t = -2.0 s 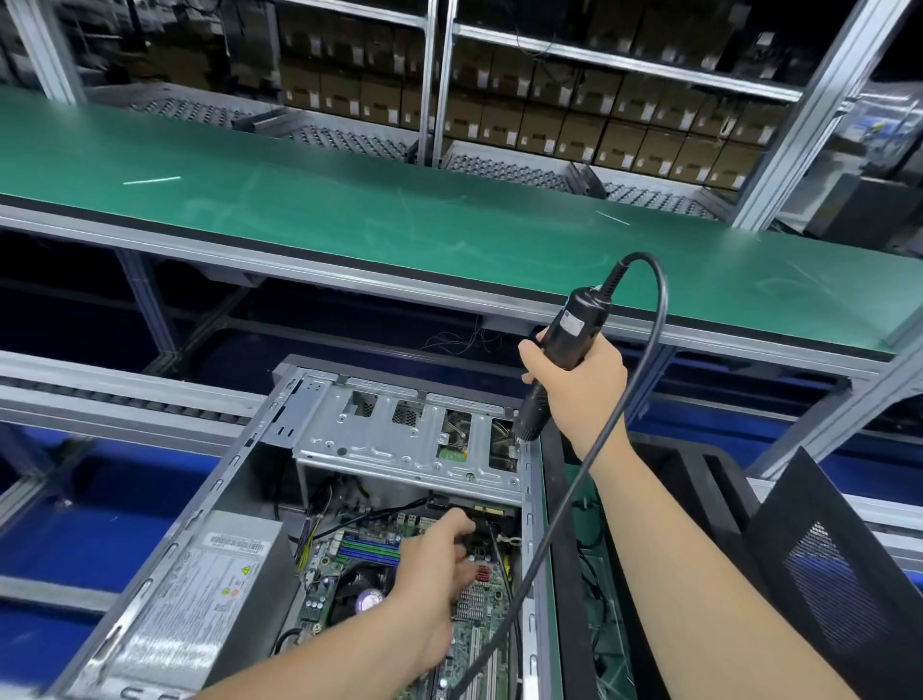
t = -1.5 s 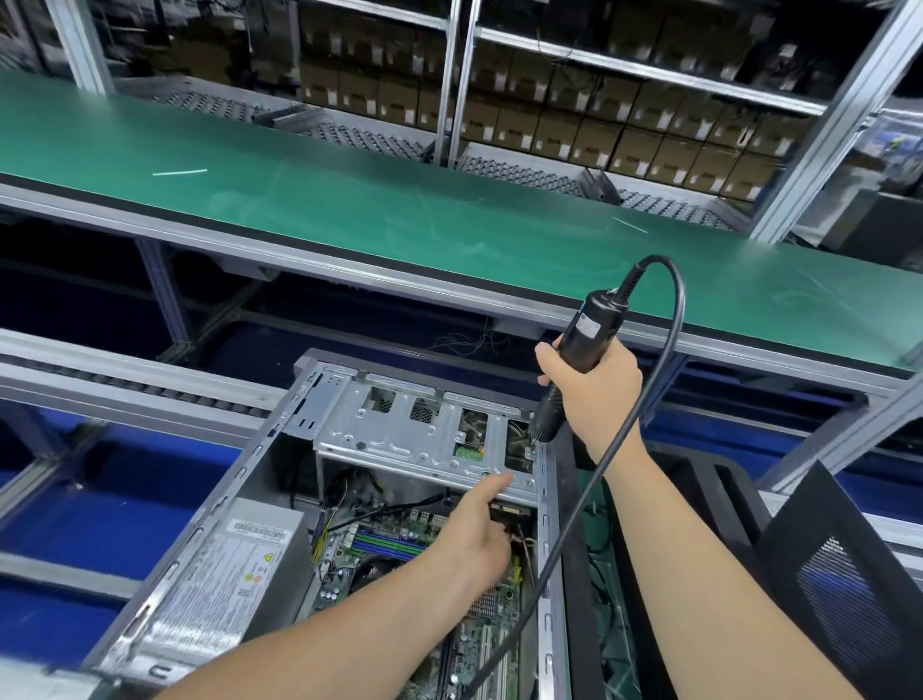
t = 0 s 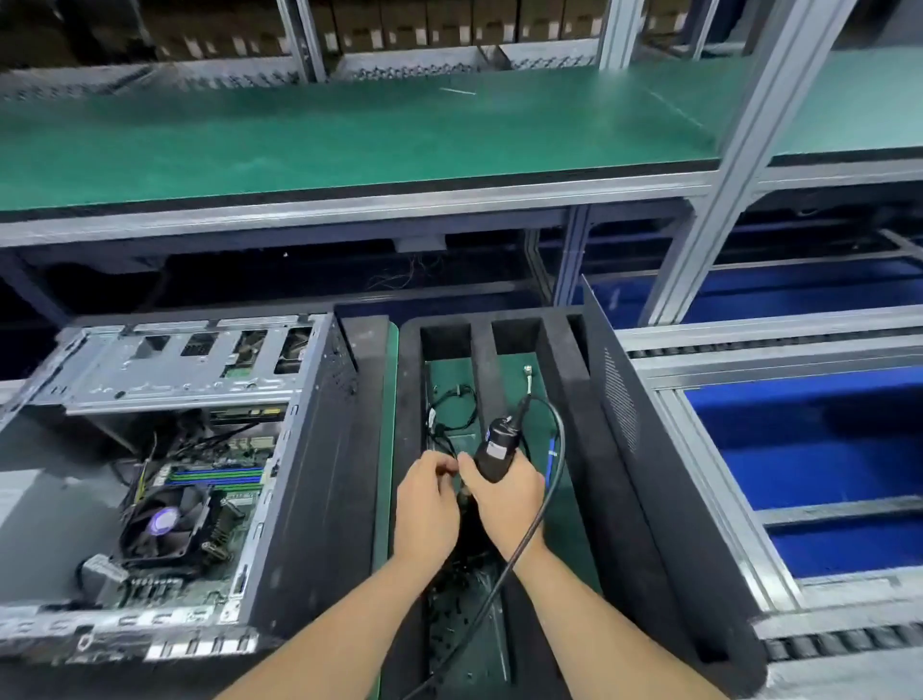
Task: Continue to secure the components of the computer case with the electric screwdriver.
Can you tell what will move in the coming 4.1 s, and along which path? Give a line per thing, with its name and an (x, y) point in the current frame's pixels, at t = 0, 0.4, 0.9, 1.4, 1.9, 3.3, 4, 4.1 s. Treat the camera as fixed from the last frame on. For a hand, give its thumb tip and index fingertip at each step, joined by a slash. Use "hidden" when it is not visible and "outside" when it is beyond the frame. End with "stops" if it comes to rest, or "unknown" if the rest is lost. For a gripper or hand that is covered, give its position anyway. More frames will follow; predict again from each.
black corded electric screwdriver: (492, 462) (487, 470) (492, 471) (499, 471) (496, 388) (509, 394) (501, 391) (502, 391)
left hand: (441, 478)/(455, 472) (431, 509)/(445, 486) (424, 521)/(436, 477) (413, 479)/(437, 471) (448, 501)/(448, 469) (455, 487)/(459, 480) (431, 464)/(448, 461) (431, 460)/(448, 457)
right hand: (459, 460)/(479, 470) (460, 463)/(482, 475) (466, 465)/(486, 476) (477, 450)/(488, 472) (469, 368)/(488, 391) (485, 368)/(500, 389) (473, 364)/(495, 389) (475, 364)/(496, 390)

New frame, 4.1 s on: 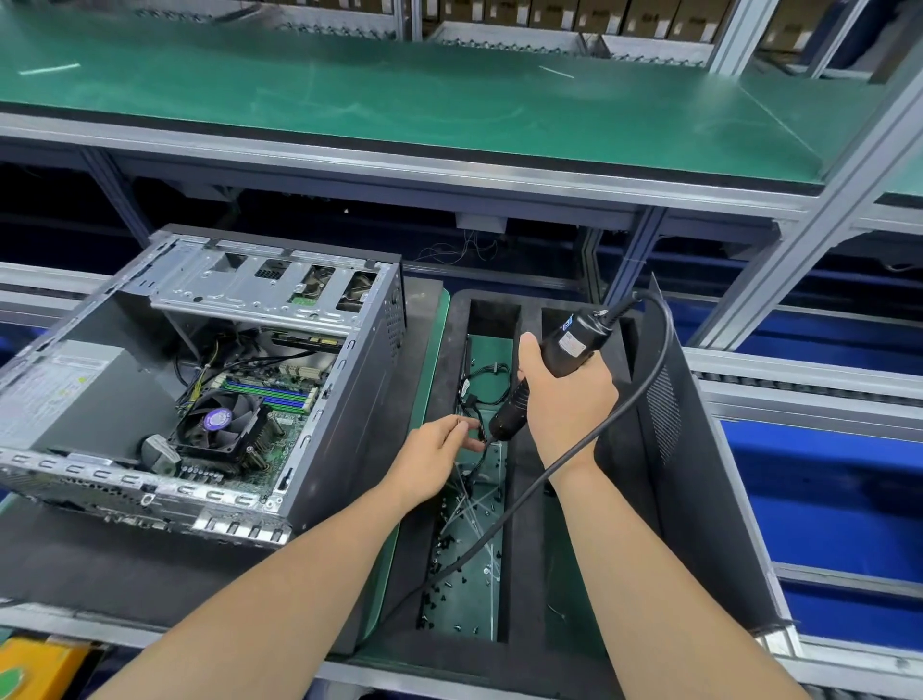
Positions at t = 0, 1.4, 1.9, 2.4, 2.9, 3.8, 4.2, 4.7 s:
black corded electric screwdriver: (551, 368) (485, 454) (476, 470) (538, 523) (542, 516) (541, 516) (540, 514) (484, 476)
left hand: (463, 422)/(479, 424) (460, 474)/(476, 483) (481, 416)/(460, 391) (451, 477)/(460, 472) (459, 561)/(467, 569) (479, 538)/(482, 541) (492, 491)/(494, 489) (441, 352)/(462, 355)
right hand: (530, 337)/(545, 366) (446, 459)/(475, 439) (484, 457)/(487, 435) (518, 498)/(545, 473) (527, 490)/(543, 470) (528, 492)/(534, 489) (525, 492)/(535, 474) (470, 439)/(469, 412)

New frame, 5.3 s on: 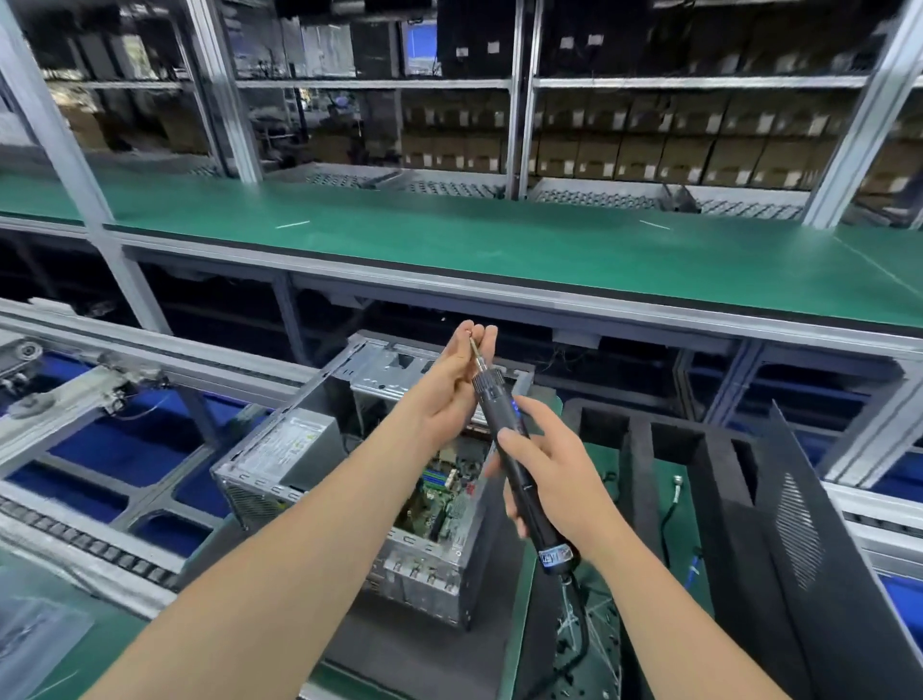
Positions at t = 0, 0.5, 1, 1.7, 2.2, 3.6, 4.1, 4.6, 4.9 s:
black corded electric screwdriver: (521, 465) (469, 443) (659, 546) (648, 598) (648, 598) (649, 599) (601, 501) (546, 471) (519, 454)
small screw: hidden hidden hidden hidden hidden hidden (577, 383) (515, 364) (491, 355)
left hand: (473, 337)/(480, 328) (440, 334)/(453, 324) (616, 484)/(616, 485) (556, 527)/(567, 524) (570, 579)/(572, 584) (613, 486)/(615, 484) (571, 383)/(562, 376) (517, 361)/(511, 354) (492, 350)/(493, 341)
right hand: (501, 432)/(502, 392) (456, 415)/(467, 376) (650, 507)/(660, 496) (638, 561)/(648, 541) (637, 561)/(647, 540) (639, 556)/(648, 536) (591, 469)/(597, 437) (531, 443)/(539, 408) (503, 424)/(512, 388)

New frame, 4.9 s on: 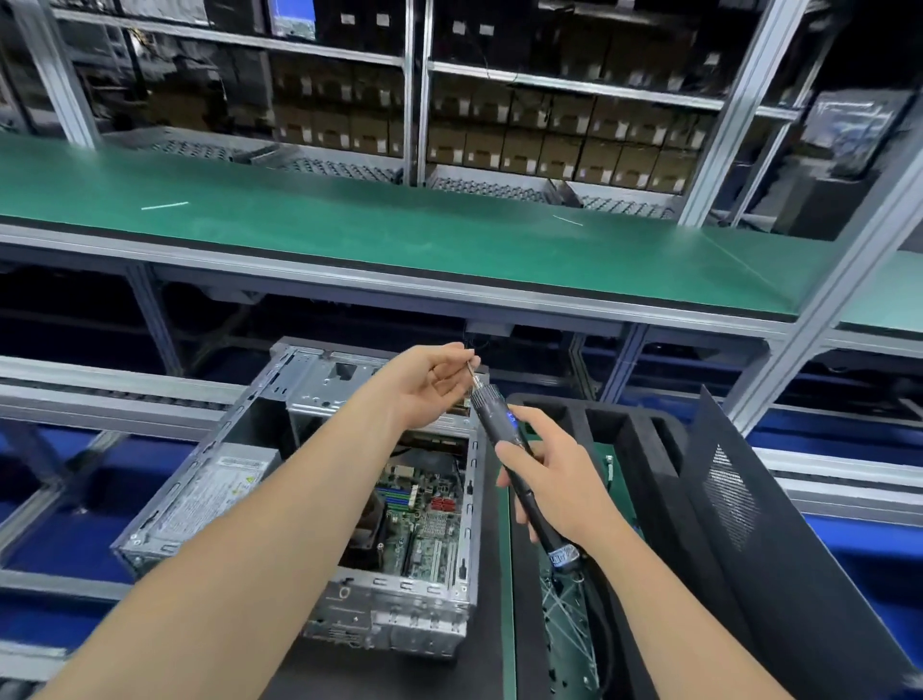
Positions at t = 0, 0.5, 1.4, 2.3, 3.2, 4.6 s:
black corded electric screwdriver: (522, 471) (482, 467) (457, 423) (424, 323) (417, 320) (412, 322)
small screw: (467, 364) (438, 375) hidden (399, 401) stops
left hand: (471, 360)/(465, 348) (437, 364)/(442, 360) (399, 399)/(416, 389) (402, 420)/(403, 425) (407, 413)/(393, 426) (397, 410)/(396, 421)
right hand: (500, 441)/(505, 401) (455, 436)/(464, 403) (415, 420)/(416, 387) (395, 316)/(419, 303) (390, 315)/(411, 300) (386, 320)/(406, 305)

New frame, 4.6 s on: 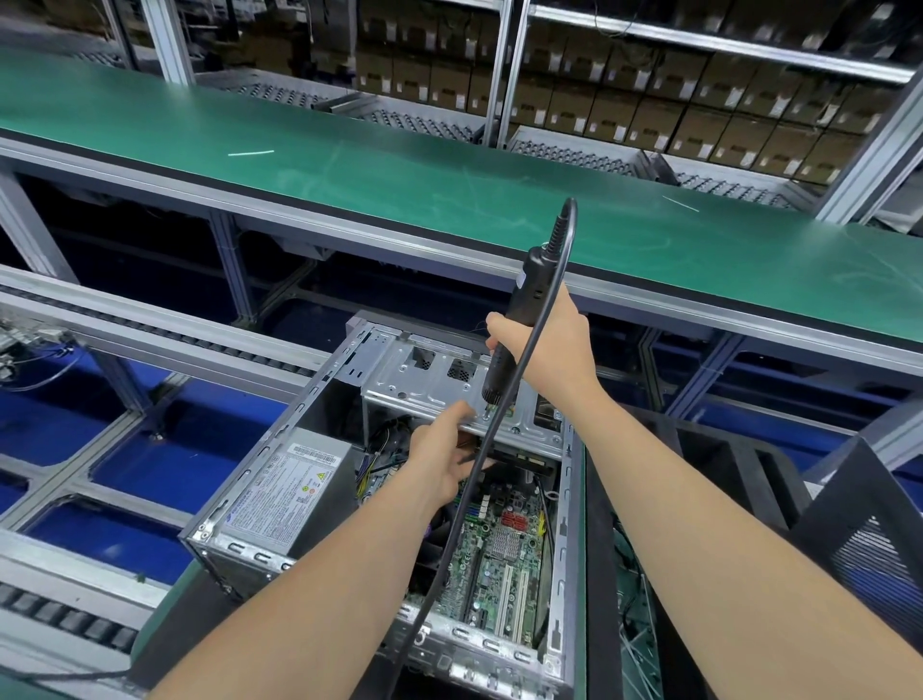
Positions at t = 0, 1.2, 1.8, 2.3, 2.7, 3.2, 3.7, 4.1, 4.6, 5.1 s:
black corded electric screwdriver: (521, 323) (679, 437) (722, 606) (709, 628) (711, 629) (715, 631) (716, 633) (714, 631) (716, 637) (751, 595)
small screw: hidden hidden hidden hidden hidden hidden hidden hidden (654, 564) (686, 435)
left hand: (481, 415)/(476, 424) (660, 400)/(675, 422) (698, 542)/(694, 571) (634, 610)/(636, 605) (614, 645)/(613, 629) (614, 650)/(606, 631) (628, 650)/(622, 641) (645, 639)/(643, 642) (650, 561)/(651, 564) (688, 427)/(699, 436)
right hand: (490, 316)/(516, 301) (661, 428)/(649, 361) (703, 575)/(692, 567) (700, 608)/(703, 590) (699, 611)/(700, 603) (704, 614)/(701, 607) (704, 615)/(704, 606) (703, 615)/(701, 603) (709, 608)/(698, 597) (732, 552)/(740, 536)

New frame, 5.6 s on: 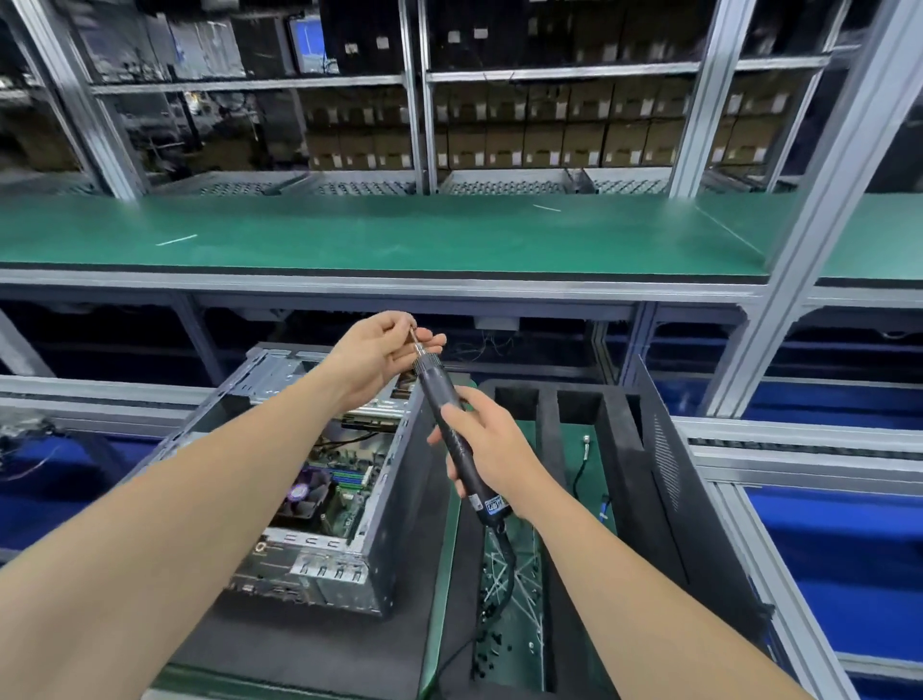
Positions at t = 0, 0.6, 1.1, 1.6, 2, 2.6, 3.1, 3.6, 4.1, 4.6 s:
black corded electric screwdriver: (459, 436) (376, 416) (344, 411) (347, 412) (349, 420) (379, 380) (386, 313) (395, 310) stops
small screw: (411, 328) (346, 313) (321, 307) (324, 309) (331, 322) hidden hidden hidden (380, 388) (380, 390)
left hand: (408, 322)/(418, 328) (345, 304)/(357, 314) (317, 304)/(335, 307) (320, 305)/(335, 306) (331, 311)/(347, 320) (359, 364)/(367, 357) (350, 366)/(379, 383) (371, 417)/(373, 434) (395, 407)/(395, 413) (409, 404)/(406, 418)
right hand: (443, 408)/(439, 389) (356, 385)/(354, 381) (322, 380)/(334, 369) (324, 381)/(344, 367) (329, 385)/(342, 375) (335, 394)/(341, 341) (360, 306)/(389, 296) (373, 303)/(396, 292) stops

